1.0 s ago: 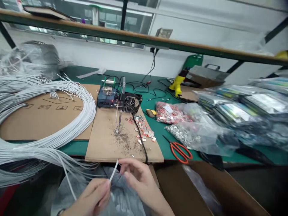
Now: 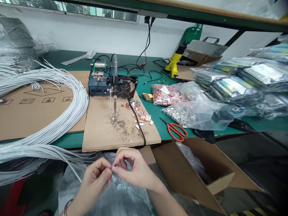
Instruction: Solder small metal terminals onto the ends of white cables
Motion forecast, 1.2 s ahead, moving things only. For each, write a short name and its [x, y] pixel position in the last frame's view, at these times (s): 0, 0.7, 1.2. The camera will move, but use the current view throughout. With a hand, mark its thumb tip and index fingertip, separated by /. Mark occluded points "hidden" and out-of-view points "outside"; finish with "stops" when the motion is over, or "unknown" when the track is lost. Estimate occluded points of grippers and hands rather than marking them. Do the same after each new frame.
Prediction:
white cable: [112, 170] [110, 164] [115, 160]
left hand: [113, 168]/[109, 174] [112, 162]/[113, 169] [113, 163]/[115, 166]
right hand: [113, 169]/[113, 169] [123, 148]/[122, 154] [117, 159]/[118, 161]

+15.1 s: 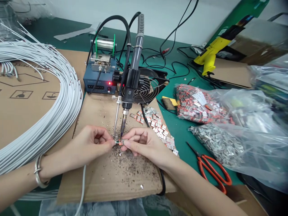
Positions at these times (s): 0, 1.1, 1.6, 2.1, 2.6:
right hand: [121, 142]/[123, 143] [120, 143]/[122, 143] [121, 144]/[122, 143] [120, 146]/[122, 144] [118, 149]/[121, 146]

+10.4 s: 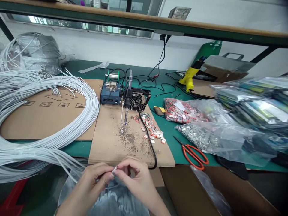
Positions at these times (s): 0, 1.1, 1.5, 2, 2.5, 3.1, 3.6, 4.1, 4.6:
white cable: [114, 170] [114, 167] [112, 164] [114, 173] [119, 166] [117, 165] stops
left hand: [114, 172]/[117, 177] [115, 169]/[112, 177] [116, 166]/[110, 177] [113, 169]/[109, 188] [116, 167]/[115, 180] [118, 164]/[114, 180] [115, 165]/[114, 171] [116, 164]/[113, 172] unknown
right hand: [115, 170]/[115, 172] [115, 167]/[116, 167] [113, 161]/[117, 168] [115, 174]/[116, 172] [126, 159]/[129, 164] [115, 168]/[121, 167] [117, 164]/[120, 160] [118, 163]/[123, 168] [182, 153]/[179, 150]

